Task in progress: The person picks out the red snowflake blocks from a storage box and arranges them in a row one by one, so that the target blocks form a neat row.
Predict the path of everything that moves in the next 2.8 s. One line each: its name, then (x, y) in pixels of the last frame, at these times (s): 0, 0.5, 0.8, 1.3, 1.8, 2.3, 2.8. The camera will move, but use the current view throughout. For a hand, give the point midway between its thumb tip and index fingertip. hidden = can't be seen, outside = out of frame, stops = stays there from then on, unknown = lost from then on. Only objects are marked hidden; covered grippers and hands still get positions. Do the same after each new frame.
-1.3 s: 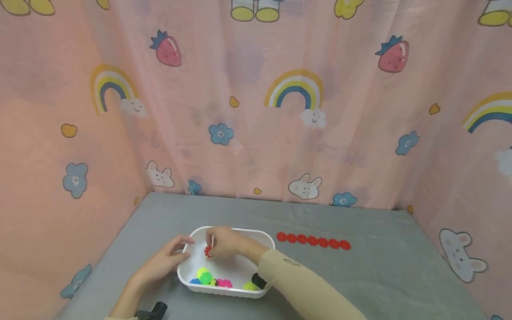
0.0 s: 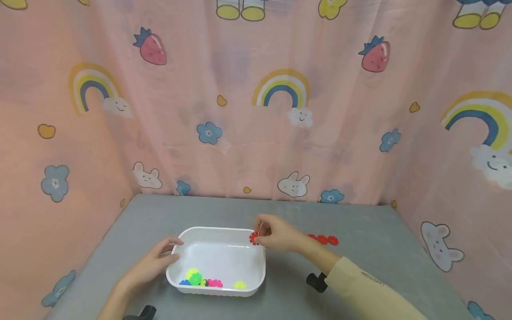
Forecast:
red snowflake block: (254, 238) (293, 237) (313, 237) (336, 235) (343, 237) stops
right hand: (263, 236) (300, 235) (319, 235) (344, 233) (351, 235) stops

